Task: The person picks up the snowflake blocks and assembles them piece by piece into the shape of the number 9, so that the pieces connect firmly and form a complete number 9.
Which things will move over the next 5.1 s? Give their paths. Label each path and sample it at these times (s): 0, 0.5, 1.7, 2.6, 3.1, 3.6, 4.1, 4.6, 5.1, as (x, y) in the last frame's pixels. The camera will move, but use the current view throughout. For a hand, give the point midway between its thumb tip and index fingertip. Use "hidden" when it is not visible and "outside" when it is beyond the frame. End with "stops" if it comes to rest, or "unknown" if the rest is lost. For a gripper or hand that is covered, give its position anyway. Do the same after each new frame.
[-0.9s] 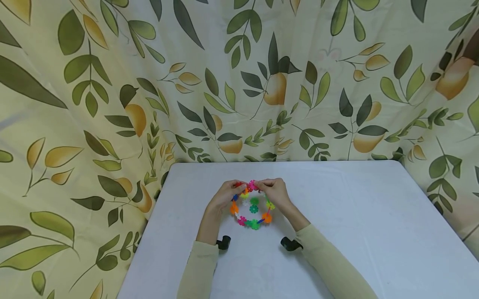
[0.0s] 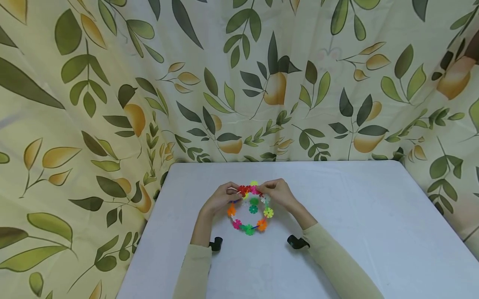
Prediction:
right hand: (266, 188) (268, 184) (264, 177) (260, 178) (260, 179) (257, 180) stops

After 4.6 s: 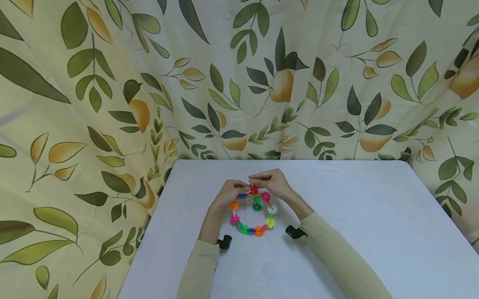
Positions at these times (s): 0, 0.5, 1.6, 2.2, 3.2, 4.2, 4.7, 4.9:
ring-shaped snowflake block assembly: (254, 212) (253, 213) (244, 214) (246, 216) stops

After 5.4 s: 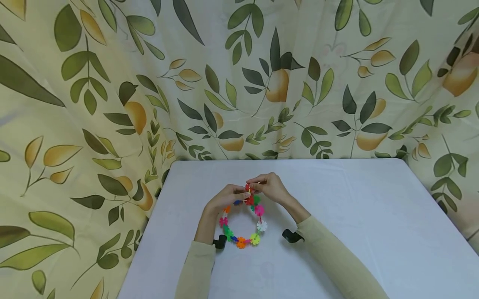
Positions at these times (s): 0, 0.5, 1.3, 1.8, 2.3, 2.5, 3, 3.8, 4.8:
light green snowflake block: (256, 199) (256, 199) (255, 198) (255, 194) (250, 179) (250, 178) (247, 177) (245, 179) (241, 179)
left hand: (258, 196) (258, 194) (252, 185) (250, 183) (251, 183) (252, 183) (252, 184) (251, 184) (248, 180)
right hand: (258, 184) (259, 183) (263, 197) (265, 191) (261, 177) (261, 177) (258, 175) (255, 176) (255, 190)

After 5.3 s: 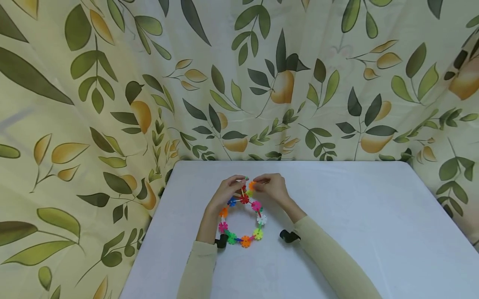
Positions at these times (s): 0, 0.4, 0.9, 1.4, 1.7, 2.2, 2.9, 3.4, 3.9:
orange snowflake block: (252, 185) (252, 177) (252, 175) (251, 176) (252, 178) (248, 177) stops
dark green snowflake block: (258, 208) (258, 208) (258, 208) (258, 208) (258, 208) (258, 208) (259, 206) (258, 188) (256, 175)
right hand: (262, 183) (263, 174) (264, 172) (261, 174) (261, 176) (264, 181) (265, 207) (267, 187) (266, 174)

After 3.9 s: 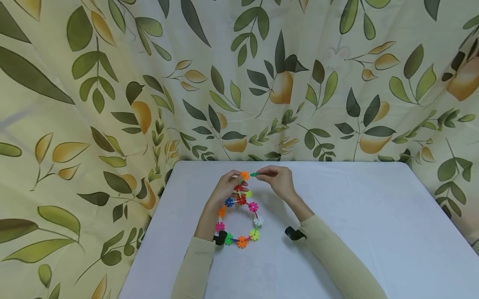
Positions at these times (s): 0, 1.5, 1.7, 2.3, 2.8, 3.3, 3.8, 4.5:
right hand: (265, 174) (261, 180) (259, 190) (257, 200) (259, 199) (263, 182) (265, 175) (264, 176)

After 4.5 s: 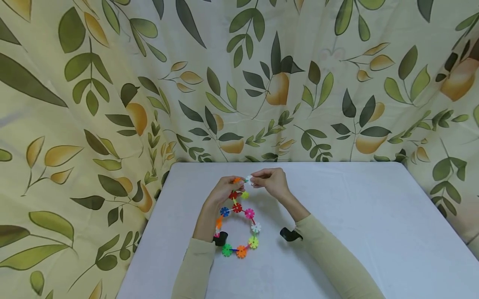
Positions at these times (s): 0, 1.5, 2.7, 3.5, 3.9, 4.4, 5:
yellow snowflake block: (245, 195) (247, 196) (253, 178) (253, 179) (254, 180) (251, 178) (254, 182)
right hand: (261, 177) (257, 194) (263, 180) (263, 179) (264, 181) (259, 195) (261, 181)

